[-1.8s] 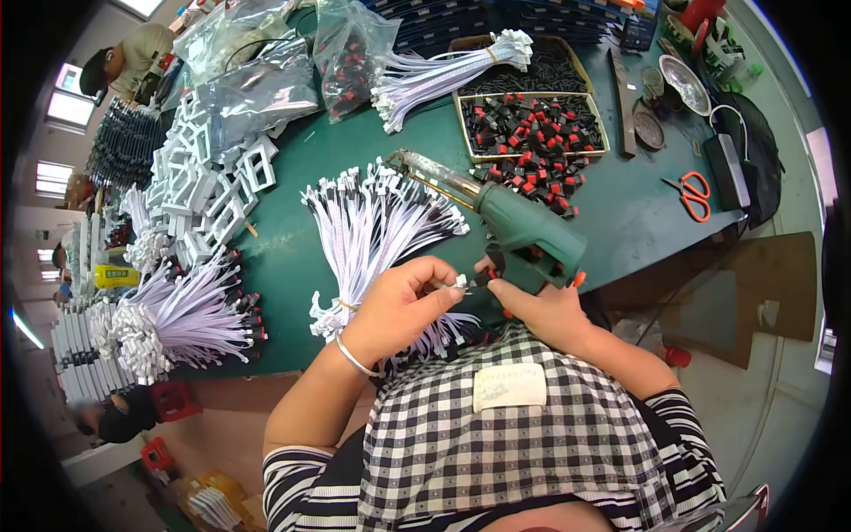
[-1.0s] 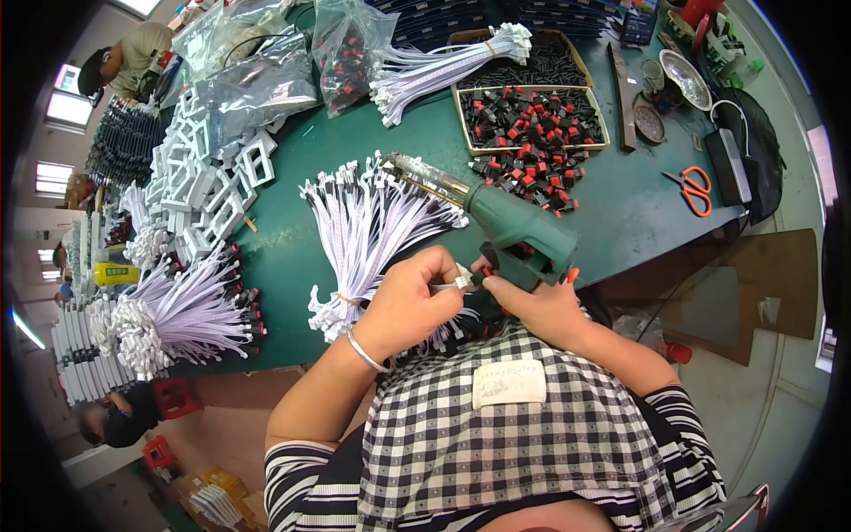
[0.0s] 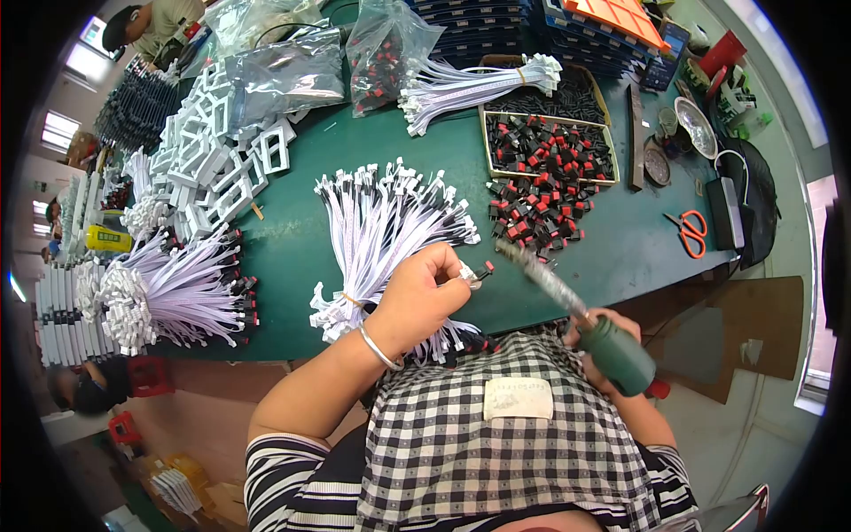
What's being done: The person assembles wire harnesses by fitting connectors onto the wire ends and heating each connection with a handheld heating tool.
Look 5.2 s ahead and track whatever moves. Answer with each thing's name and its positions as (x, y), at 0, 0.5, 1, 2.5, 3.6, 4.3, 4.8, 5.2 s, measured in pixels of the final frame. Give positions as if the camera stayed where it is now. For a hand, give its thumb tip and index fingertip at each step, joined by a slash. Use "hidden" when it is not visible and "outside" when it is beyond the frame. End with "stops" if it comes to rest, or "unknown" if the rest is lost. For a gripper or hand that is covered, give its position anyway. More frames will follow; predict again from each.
green soldering gun: (605, 343) (587, 353) (594, 354) (537, 227) (522, 243) (509, 256) (527, 243) (531, 213)
white wire with plug: (461, 274) (464, 268) (466, 267) (462, 288) (469, 290) (473, 282) (466, 277) (459, 300)
black and red switch: (485, 269) (486, 263) (487, 261) (503, 283) (503, 290) (498, 288) stops
left hand: (463, 282)/(458, 282) (463, 279)/(459, 279) (469, 277)/(460, 277) (467, 301)/(465, 288) (479, 299)/(481, 278) (484, 290)/(483, 265) (477, 286)/(478, 275) (469, 317)/(467, 299)
right hand: (574, 342)/(575, 324) (562, 362)/(565, 344) (560, 357)/(570, 341) (505, 291)/(508, 264) (500, 304)/(504, 272) (500, 301)/(501, 268) (495, 298)/(500, 271) (503, 283)/(501, 270)

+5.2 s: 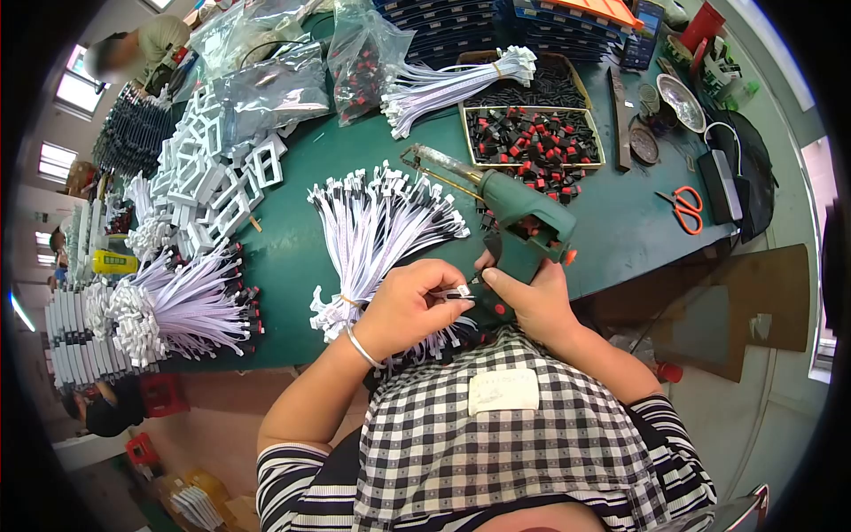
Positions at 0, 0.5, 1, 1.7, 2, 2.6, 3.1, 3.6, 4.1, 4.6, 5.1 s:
green soldering gun: (512, 201) (499, 211) (489, 211) (584, 338) (576, 339) (614, 324) (508, 249) (513, 234) (526, 229) (514, 240) (522, 245)
white wire with plug: (449, 293) (448, 288) (451, 290) (452, 255) (451, 254) (454, 259) (452, 283) (452, 281) (459, 279) (456, 289) (459, 287)
black and red switch: (483, 277) (486, 279) (483, 275) (473, 247) (472, 248) (472, 252) (488, 282) stops
left hand: (461, 309)/(458, 291) (460, 296)/(458, 288) (459, 297)/(455, 291) (458, 258)/(453, 264) (457, 259)/(451, 265) (461, 262)/(455, 269) (463, 293)/(455, 288) (466, 290)/(460, 262) stops
right hand: (490, 272)/(488, 260) (487, 282)/(489, 265) (486, 283)/(485, 264) (564, 329)/(560, 326) (563, 346)/(561, 341) (567, 328)/(566, 305) (495, 287)/(498, 252) (491, 296)/(493, 267) (496, 291)/(499, 270) (491, 303)/(497, 270) (492, 305)/(494, 277)

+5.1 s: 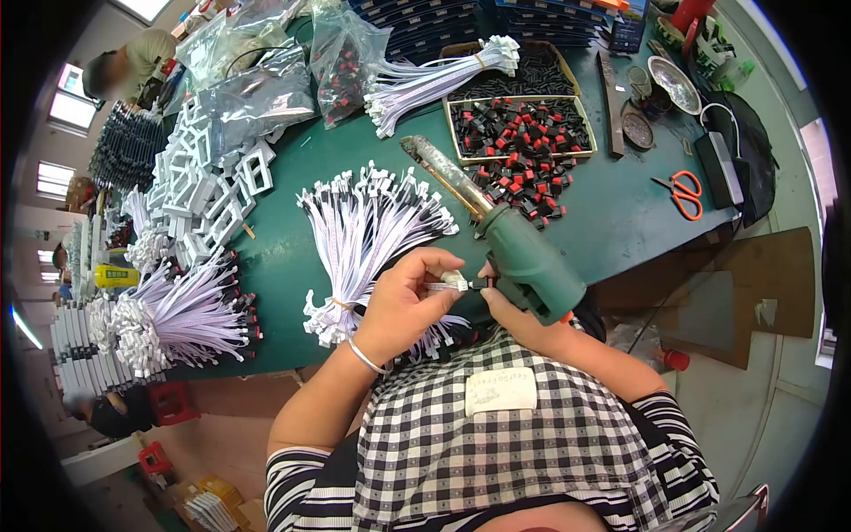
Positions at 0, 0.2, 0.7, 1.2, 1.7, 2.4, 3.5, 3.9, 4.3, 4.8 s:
green soldering gun: (511, 239) (505, 240) (504, 232) (523, 212) (611, 197) (587, 225) (565, 208) (543, 188) (550, 194) (528, 208)
white wire with plug: (447, 286) (443, 282) (443, 279) (444, 278) (435, 300) stops
black and red switch: (483, 282) (481, 284) (476, 284) (477, 285) (472, 299) (472, 299) (472, 299) (472, 299) (472, 299) hidden
black and red switch: hidden hidden hidden hidden hidden (528, 255) (526, 264) (501, 266) (504, 268) (487, 274)
white wire with plug: hidden hidden hidden hidden hidden hidden hidden (391, 195) (381, 209) (450, 311)
left hand: (454, 293)/(452, 259) (454, 292)/(450, 259) (450, 288)/(449, 261) (450, 288)/(455, 259) (471, 280)/(473, 260) (517, 241)/(523, 235) (429, 277)/(428, 269) (386, 216)/(384, 196) (373, 219)/(376, 198) (416, 318)/(448, 268)
right hand: (482, 302)/(483, 274) (479, 303)/(482, 278) (478, 295)/(484, 272) (495, 269)/(495, 253) (572, 243)/(564, 226) (532, 275)/(541, 247) (530, 273)/(533, 251) (513, 266)/(511, 242) (515, 268)/(513, 247) (493, 288)/(487, 257)

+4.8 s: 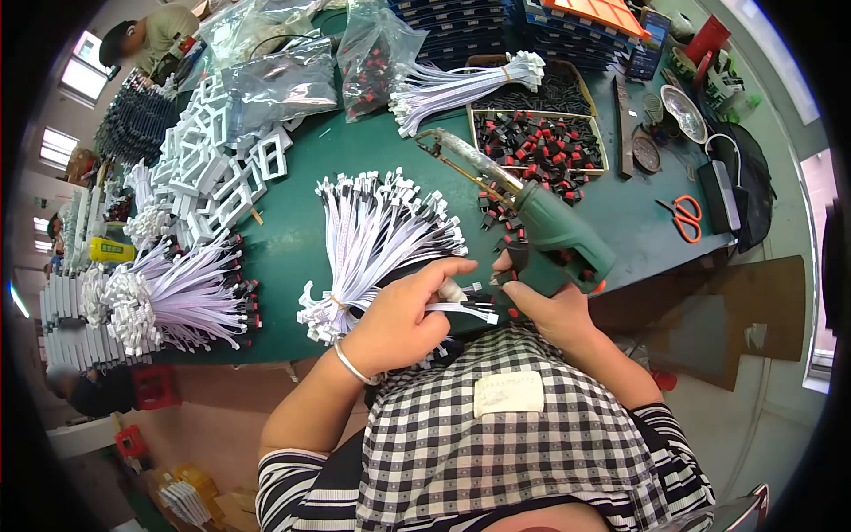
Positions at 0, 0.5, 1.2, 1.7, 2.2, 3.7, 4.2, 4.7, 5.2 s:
green soldering gun: (548, 217) (551, 247) (546, 269) (520, 269) (508, 274) (589, 349) (637, 309) (521, 220) (510, 224)
black and red switch: (504, 277) (508, 290) (506, 298) (498, 307) (494, 308) (483, 268) (484, 271) (488, 292) (486, 285)
white wire with plug: (465, 310) (470, 314) (476, 322) (480, 319) (482, 318) (470, 285) (470, 288) (463, 303) (466, 301)
left hand: (432, 315)/(466, 267) (461, 315)/(463, 301) (468, 327)/(470, 315) (472, 321)/(468, 316) (473, 319)/(464, 313) (464, 282)/(458, 282) (462, 286)/(456, 286) (466, 307)/(463, 291) (467, 310)/(466, 274)
right hand: (510, 290)/(505, 260) (506, 305)/(508, 275) (510, 313)/(531, 242) (505, 310)/(538, 238) (495, 316)/(531, 238) (600, 313)/(569, 352) (608, 338)/(611, 288) (489, 281)/(495, 283) (489, 279)/(493, 273)

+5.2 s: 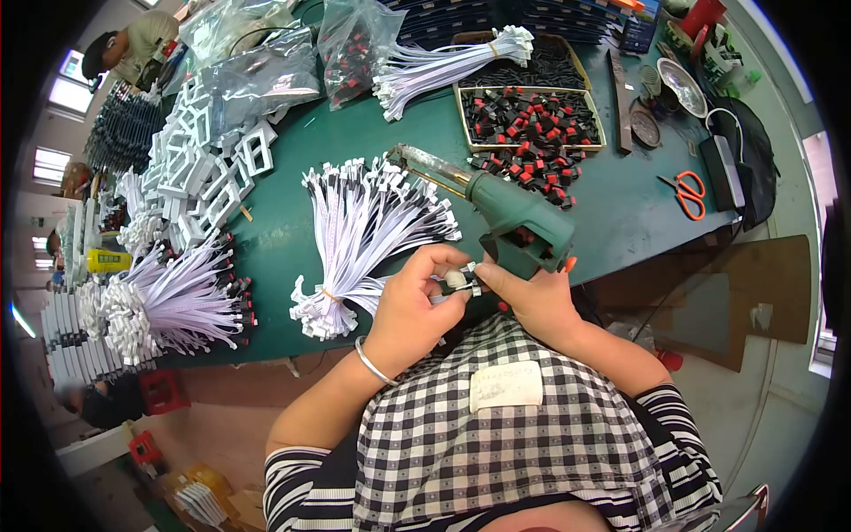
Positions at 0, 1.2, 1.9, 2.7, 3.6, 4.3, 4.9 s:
green soldering gun: (503, 205) (484, 207) (505, 209) (514, 233) (613, 291) (586, 333) (583, 333)
black and red switch: (480, 271) (462, 266) (480, 270) (486, 276) (475, 248) (474, 237) (474, 237)
white wire with plug: (460, 289) (440, 284) (454, 286) (471, 291) (466, 268) (467, 260) (466, 260)
left hand: (461, 298)/(458, 260) (447, 292)/(435, 251) (447, 300)/(445, 283) (464, 295)/(458, 291) (458, 271)/(449, 271) (455, 262)/(448, 260) (453, 262)/(447, 260)
right hand: (482, 264)/(487, 258) (456, 268)/(463, 259) (478, 274)/(483, 259) (492, 281)/(483, 260) (564, 299)/(557, 261) (562, 331)/(564, 323) (558, 331)/(563, 322)

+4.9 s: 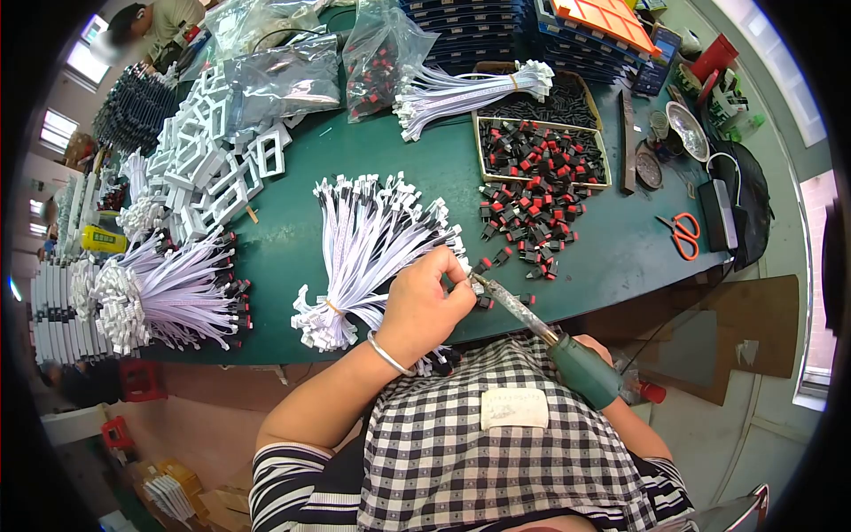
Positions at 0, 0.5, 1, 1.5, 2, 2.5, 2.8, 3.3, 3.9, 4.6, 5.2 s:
green soldering gun: (574, 362) (593, 272) (553, 260) (545, 263) (541, 258) (634, 253) (638, 250) (585, 251) (590, 248) (557, 261) (559, 298)
black and red switch: (483, 265) (486, 295) (508, 309) (512, 308) (507, 309) hidden hidden hidden hidden hidden hidden
white wire with plug: (473, 286) (472, 315) (471, 314) (473, 318) (485, 312) hidden hidden hidden hidden hidden hidden
black and red switch: (527, 299) (527, 299) (527, 299) (527, 299) (527, 299) (527, 299) (528, 297) (532, 295) (538, 298) (508, 314) (504, 327)
white wire with plug: hidden hidden hidden hidden hidden hidden hidden hidden (418, 224) (467, 306) (454, 332)
left hand: (460, 286)/(455, 284) (459, 314)/(453, 310) (472, 324)/(470, 311) (478, 325)/(474, 313) (483, 320)/(480, 313) (478, 352)/(490, 335) (525, 309)/(539, 295) (475, 321)/(477, 287) (419, 239)/(417, 225) (452, 328)/(465, 290) (450, 340)/(453, 330)
right hand: (550, 359)/(556, 350) (547, 323)/(545, 286) (511, 319)/(510, 297) (517, 318)/(515, 297) (510, 320)/(509, 302) (593, 287)/(587, 269) (593, 292)/(592, 276) (537, 301)/(536, 285) (547, 302)/(548, 280) (517, 325)/(511, 299) (513, 334)/(508, 313)

